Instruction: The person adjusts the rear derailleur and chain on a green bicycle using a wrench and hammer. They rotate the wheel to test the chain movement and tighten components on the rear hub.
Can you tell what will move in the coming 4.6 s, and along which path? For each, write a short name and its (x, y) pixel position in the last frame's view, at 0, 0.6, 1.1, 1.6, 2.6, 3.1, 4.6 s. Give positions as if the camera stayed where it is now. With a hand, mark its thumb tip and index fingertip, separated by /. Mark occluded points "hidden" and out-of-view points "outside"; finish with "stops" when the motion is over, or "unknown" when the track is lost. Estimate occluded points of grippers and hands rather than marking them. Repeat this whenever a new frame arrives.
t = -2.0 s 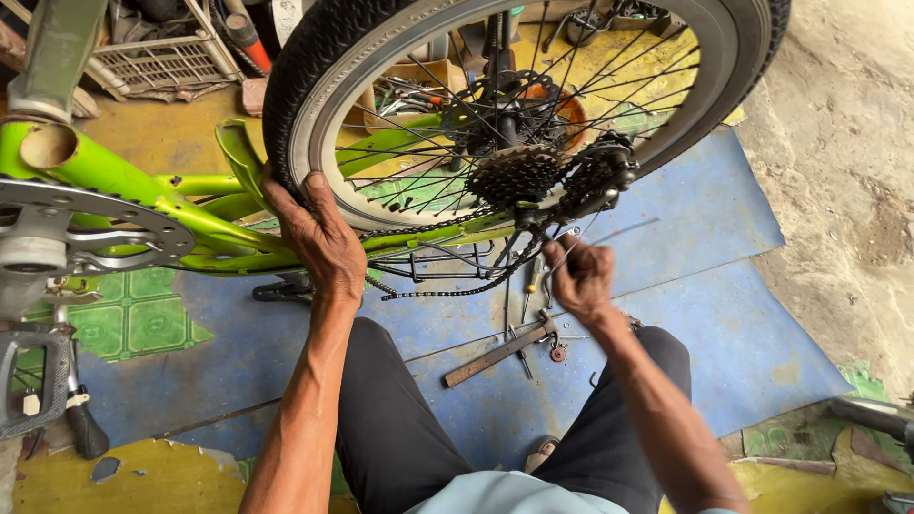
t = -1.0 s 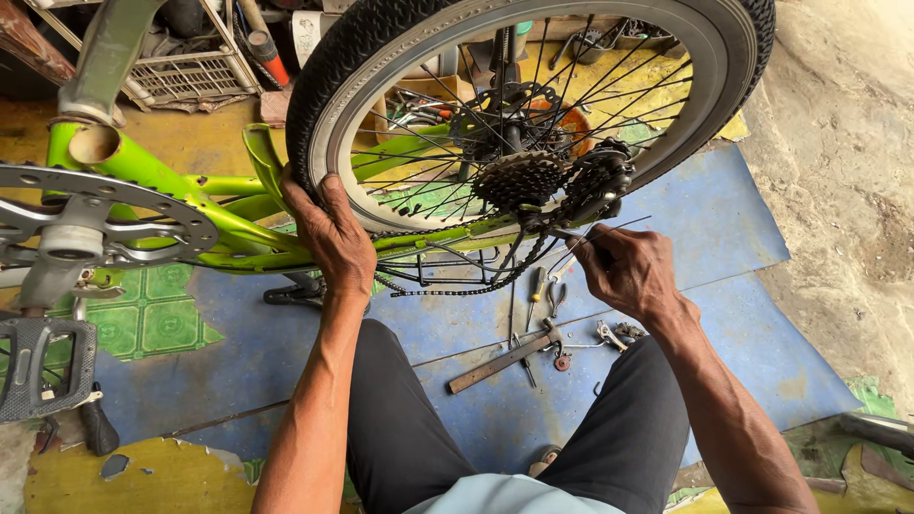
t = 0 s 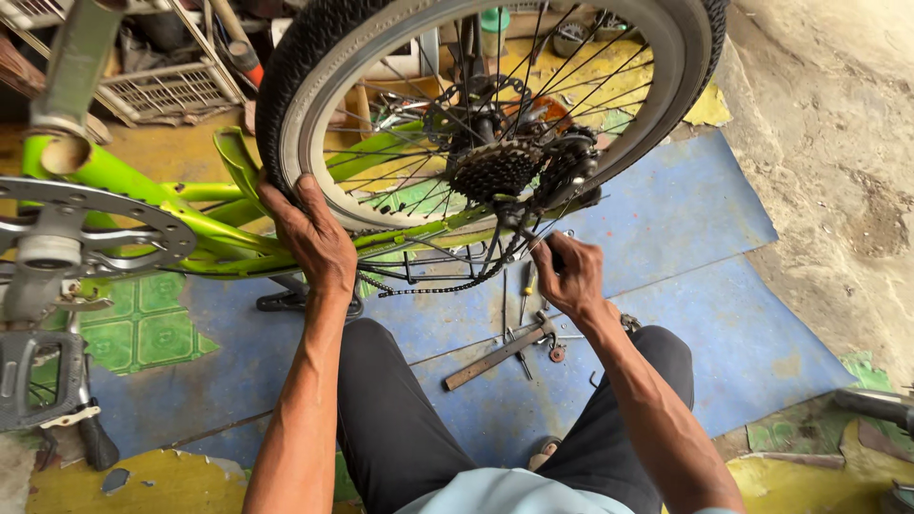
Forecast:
dark combination wrench: (540, 246) (508, 345) (511, 354) stops
rear wheel of green bicycle: (488, 103) (474, 103) (462, 100) (446, 98) (471, 109) (501, 110) (520, 103)
black rear derailleur with chain: (566, 167) (566, 167) (566, 167) (564, 178) (554, 175) stops
left hand: (304, 181)/(275, 163) (303, 181)/(268, 165) (298, 180)/(256, 166) (298, 181)/(262, 165) (301, 181)/(264, 168) (335, 190)/(258, 157) (324, 80)/(276, 33)
right hand: (536, 240)/(555, 266) (513, 355)/(519, 366) (580, 217)/(593, 182) (578, 187)/(577, 161) (602, 156)/(598, 138) (646, 155)/(645, 134) (686, 89)/(718, 50)

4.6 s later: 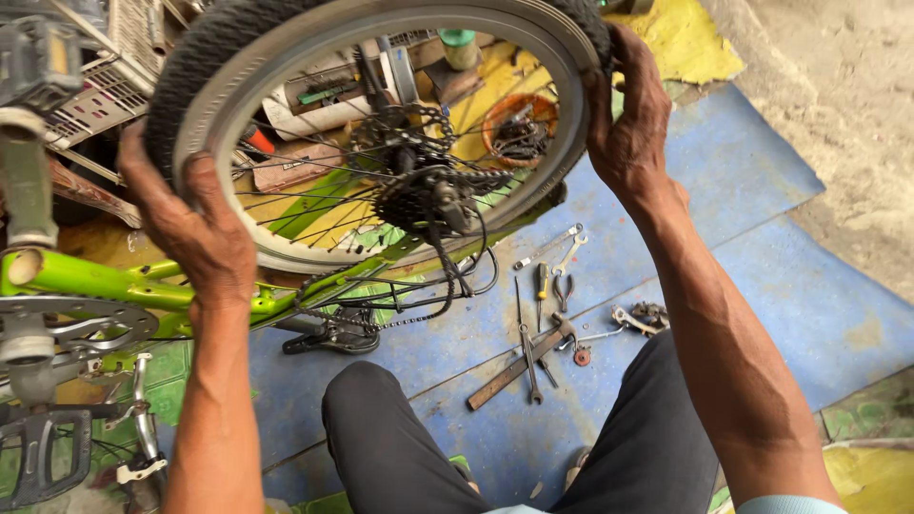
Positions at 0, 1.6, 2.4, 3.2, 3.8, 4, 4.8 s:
dark combination wrench: (530, 366) (530, 366) (530, 366) (527, 365) (511, 287) (480, 270) (455, 270)
rear wheel of green bicycle: (388, 136) (371, 163) (379, 193) (409, 163) stops
left hand: (197, 159)/(155, 127) (203, 171)/(162, 149) (212, 209)/(227, 220) (437, 295)/(362, 245) (411, 245)/(396, 236) (415, 245)/(398, 234) (427, 248)/(401, 234)

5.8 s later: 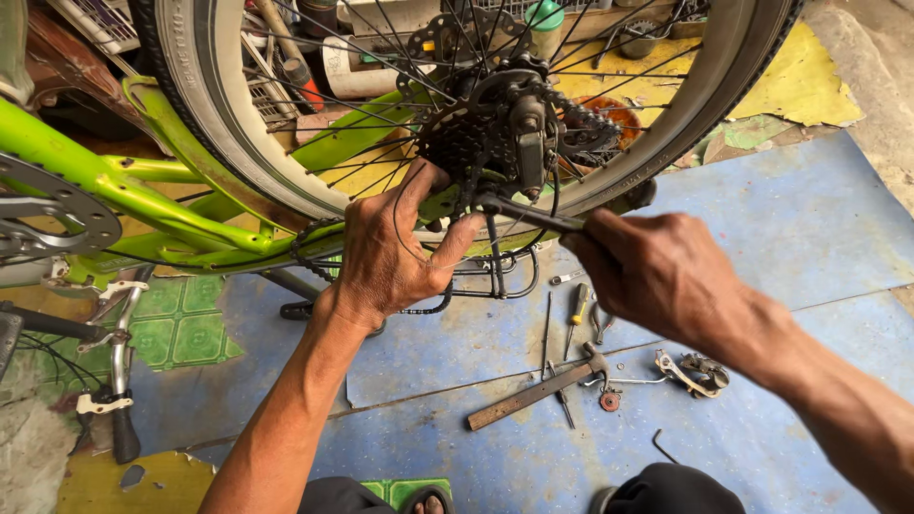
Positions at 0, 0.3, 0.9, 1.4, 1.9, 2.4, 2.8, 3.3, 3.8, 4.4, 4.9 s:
dark combination wrench: (543, 220) (511, 243) (534, 217) (518, 241) (496, 241) (526, 249) (488, 239) (506, 235) (540, 232) (495, 239) (540, 214)
left hand: (481, 220)/(447, 184) (480, 215)/(450, 177) (479, 208)/(450, 176) (478, 214)/(451, 183) (478, 201)/(454, 182) (465, 213)/(449, 184) (471, 207)/(447, 184) (474, 207)/(448, 182) (484, 223)/(451, 181) (476, 204)/(448, 182) (483, 205)/(455, 182)
right hand: (574, 244)/(597, 256) (521, 260)/(531, 289) (559, 242)/(585, 263) (532, 261)/(548, 291) (498, 258)/(491, 294) (543, 264)/(551, 292) (494, 262)/(479, 290) (509, 251)/(518, 287) (559, 251)/(583, 276) (500, 259)/(499, 296) (572, 232)/(609, 253)

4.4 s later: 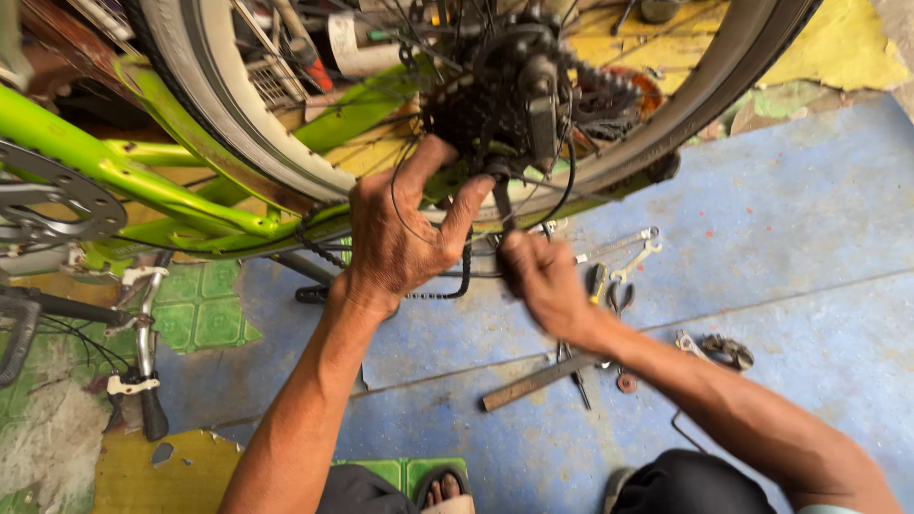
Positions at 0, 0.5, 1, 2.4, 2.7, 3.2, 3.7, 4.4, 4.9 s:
dark combination wrench: (507, 217) (554, 188) (517, 218) (501, 220) (511, 218) (568, 234) (609, 405) stops
flat steel chisel: hidden hidden hidden hidden hidden hidden (751, 511) (657, 387) (597, 308)
left hand: (485, 180)/(456, 157) (492, 180)/(462, 157) (480, 184)/(454, 164) (492, 179)/(459, 159) (489, 174)/(462, 162) (509, 215)/(461, 162) (423, 207)/(405, 186) (506, 214)/(438, 159) (647, 352)/(611, 292)
right hand: (512, 239)/(511, 276) (589, 208)/(628, 229) (525, 238)/(530, 270) (508, 241)/(503, 275) (508, 227)/(511, 265) (593, 268)/(616, 288) (651, 435)/(644, 414) (720, 481)/(724, 472) (616, 323)/(603, 312)

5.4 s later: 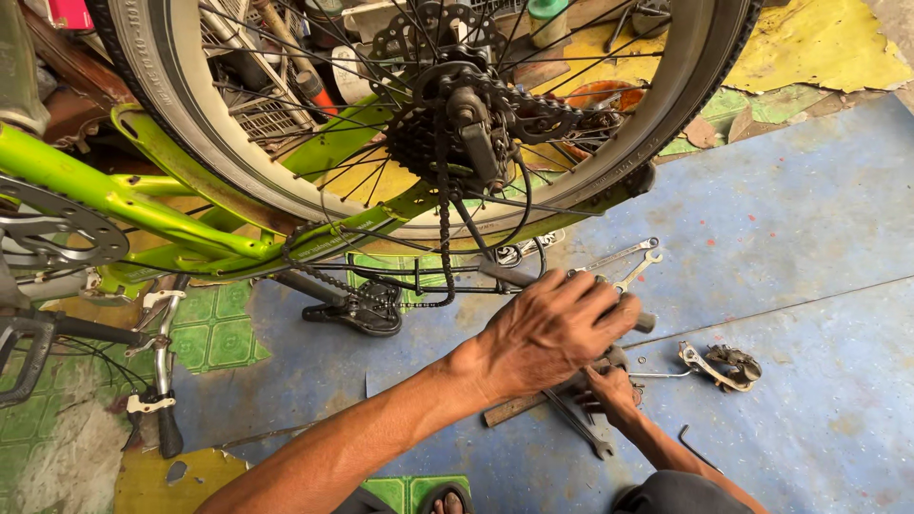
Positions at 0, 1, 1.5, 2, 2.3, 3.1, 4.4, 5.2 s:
claw hammer with wooden handle: (550, 393) (556, 387) (583, 391) (636, 349) (661, 357) (668, 347) (628, 350) (633, 356)
flat steel chisel: (564, 296) (584, 231) (568, 226) (562, 225) (559, 225) (587, 218) (557, 212) (563, 258)
left hand: (604, 319)/(620, 298) (608, 276)/(606, 264) (612, 264)/(619, 244) (609, 263)/(617, 243) (612, 258)/(616, 241) (646, 260)/(639, 245) (604, 244)/(605, 228) (620, 300)/(616, 284)
right hand: (581, 361)/(583, 377) (583, 367)/(614, 374) (606, 358)/(613, 369) (673, 330)/(665, 332) (709, 318)/(675, 302) (698, 317)/(670, 284) (660, 319)/(628, 320) (656, 328)/(626, 320)

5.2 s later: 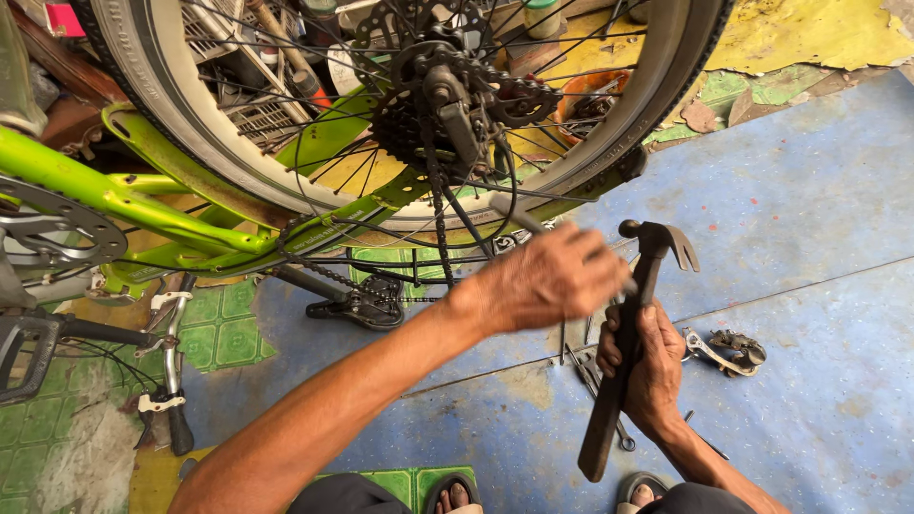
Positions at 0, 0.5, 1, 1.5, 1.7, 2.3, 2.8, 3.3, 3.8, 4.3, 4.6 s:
claw hammer with wooden handle: (628, 340) (614, 357) (588, 352) (588, 360) (588, 359) (576, 366) (582, 378) (591, 394) (588, 381) (591, 385) (579, 382)
flat steel chisel: (560, 246) (521, 252) (521, 273) (539, 295) (523, 291) (522, 283) (478, 234) stops
left hand: (611, 282)/(607, 267) (569, 291)/(579, 273) (542, 318)/(541, 305) (540, 322)/(559, 301) (536, 331)/(508, 297) (540, 314)/(536, 316) (503, 267)/(496, 268) (499, 260)/(494, 259) stops
right hand: (651, 310)/(622, 304) (632, 315)/(604, 317) (575, 312)/(563, 315) (570, 325)/(560, 337) (570, 324)/(564, 332) (560, 335)/(548, 341) (572, 324)/(539, 333) (568, 321)/(526, 337) (563, 313)/(521, 337) (563, 309)/(531, 334) (558, 314)/(529, 340)

